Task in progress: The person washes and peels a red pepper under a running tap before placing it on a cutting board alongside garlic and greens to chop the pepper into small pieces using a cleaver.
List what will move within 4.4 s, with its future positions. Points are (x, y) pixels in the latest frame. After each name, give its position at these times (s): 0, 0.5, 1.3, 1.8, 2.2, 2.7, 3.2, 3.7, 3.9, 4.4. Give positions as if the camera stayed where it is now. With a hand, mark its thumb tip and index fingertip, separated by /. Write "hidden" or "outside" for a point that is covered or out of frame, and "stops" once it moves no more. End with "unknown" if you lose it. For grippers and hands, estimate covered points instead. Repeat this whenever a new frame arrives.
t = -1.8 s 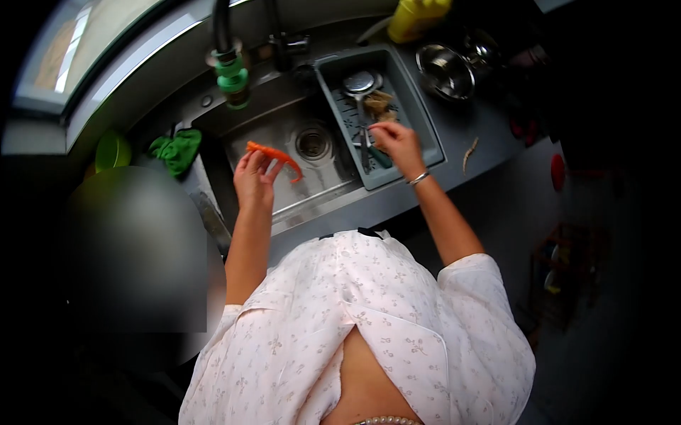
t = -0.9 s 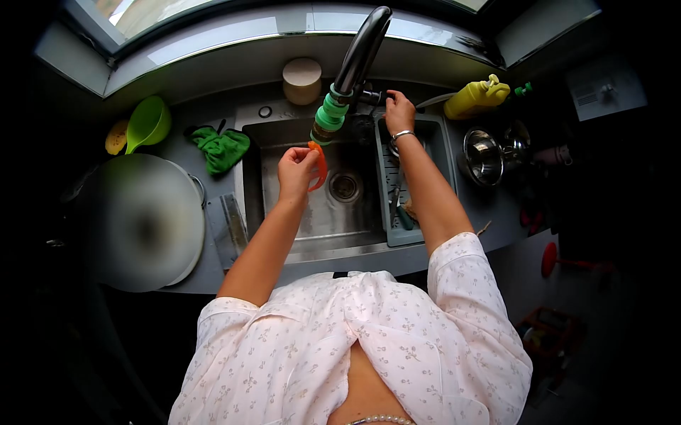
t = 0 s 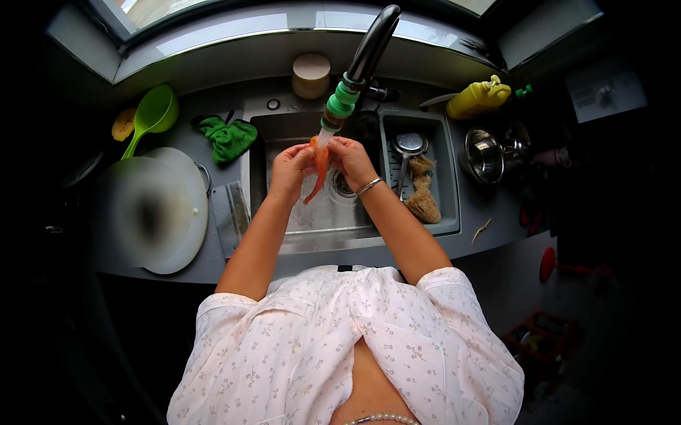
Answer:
red pepper: (321, 165) (322, 157) (314, 161) (312, 161) (312, 154) (313, 160) (314, 162) (309, 158) (309, 158) (313, 164)
left hand: (310, 148)/(314, 146) (316, 148)/(315, 142) (308, 149)/(312, 150) (307, 149)/(312, 150) (308, 156)/(311, 156) (305, 159)/(310, 157) (309, 163)/(313, 161) (311, 171)/(312, 167) (311, 170)/(311, 167) (306, 166)/(308, 163)
right hand: (329, 139)/(320, 142) (328, 136)/(320, 135) (322, 150)/(320, 155) (323, 147)/(318, 149) (323, 147)/(320, 148) (322, 158)/(317, 159) (323, 163)/(324, 154) (320, 168)/(324, 167) (317, 168)/(326, 168) (328, 163)/(326, 165)

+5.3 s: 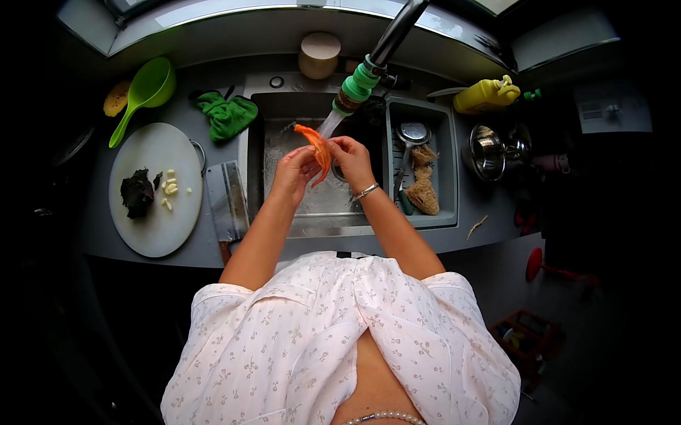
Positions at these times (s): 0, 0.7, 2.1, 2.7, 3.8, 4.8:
red pepper: (320, 148) (318, 143) (310, 129) (318, 135) (318, 140) (321, 144)
left hand: (309, 148)/(314, 147) (316, 150)/(317, 148) (301, 129)/(304, 128) (318, 143)/(315, 144) (312, 143)/(318, 143) (318, 139)/(321, 141)

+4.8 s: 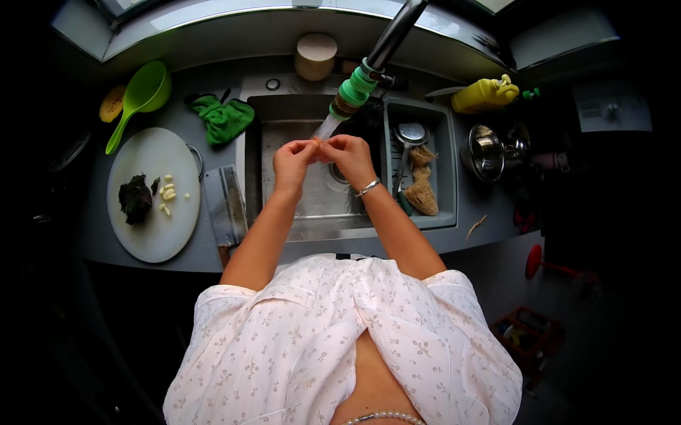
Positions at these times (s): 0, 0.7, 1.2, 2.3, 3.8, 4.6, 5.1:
left hand: (315, 143)/(318, 144) (316, 139)/(319, 139) (315, 146)/(319, 142) (320, 125)/(327, 114) (315, 149)/(316, 141) (314, 148)/(319, 147) (314, 140)/(315, 138)
right hand: (321, 144)/(323, 149) (327, 138)/(324, 143) (329, 140)/(324, 146) (330, 136)/(326, 134) (326, 145)/(318, 144) (335, 130)/(326, 135) (328, 118)/(326, 129)

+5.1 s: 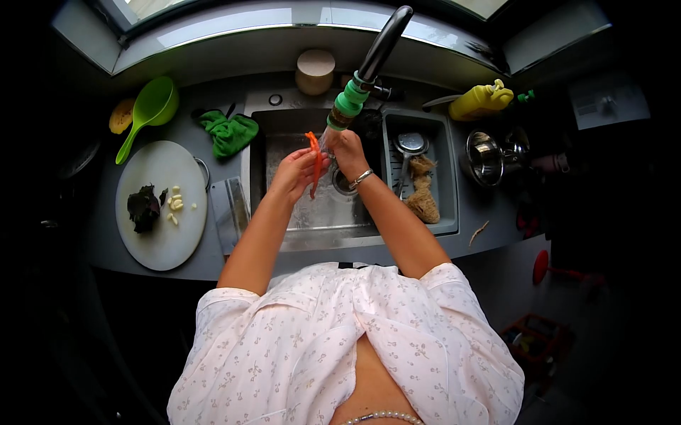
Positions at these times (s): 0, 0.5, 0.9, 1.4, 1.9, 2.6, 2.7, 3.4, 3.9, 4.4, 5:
red pepper: (317, 161) (329, 156) (335, 153) (317, 135) (318, 137) (328, 145) (328, 151) (325, 167) (326, 173) stops
left hand: (315, 152)/(316, 149) (333, 140)/(333, 132) (332, 136)/(335, 137) (325, 132)/(327, 130) (322, 135)/(323, 130) (321, 140)/(327, 134) (318, 143)/(324, 138) (313, 148)/(319, 149) (318, 162)/(323, 164) (315, 164)/(319, 164) (307, 157)/(310, 153)
right hand: (327, 130)/(326, 141) (343, 131)/(342, 143) (343, 131)/(339, 143) (331, 129)/(332, 130) (333, 115)/(328, 126) (333, 144)/(332, 143) (334, 144)/(329, 147) (336, 161)/(329, 163) (330, 153)/(326, 162) (332, 154)/(322, 162) (326, 156)/(320, 164)

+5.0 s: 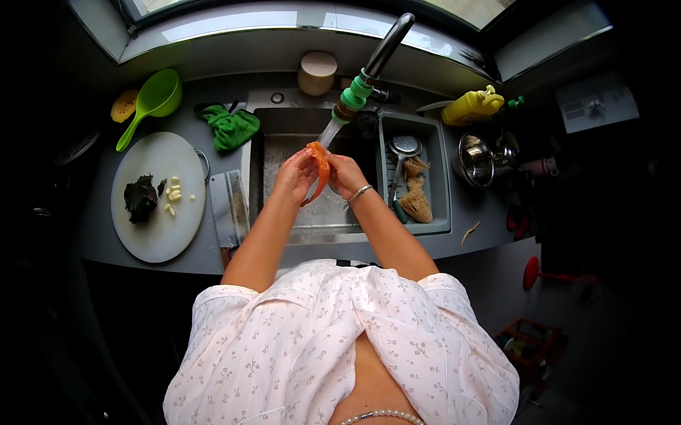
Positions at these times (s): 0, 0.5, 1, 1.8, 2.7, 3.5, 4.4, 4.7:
red pepper: (322, 166) (314, 161) (314, 166) (312, 158) (308, 143) (309, 153) (308, 146) (307, 145)
left hand: (308, 151)/(311, 148) (294, 144)/(296, 145) (304, 155)/(307, 157) (304, 148)/(309, 150) (305, 145)/(309, 145) stops
right hand: (327, 151)/(320, 159) (326, 152)/(318, 157) (320, 153)/(313, 158) (319, 146)/(316, 152) (314, 144)/(317, 151) (317, 144)/(318, 150) (317, 140)/(316, 141) (315, 140)/(317, 144)

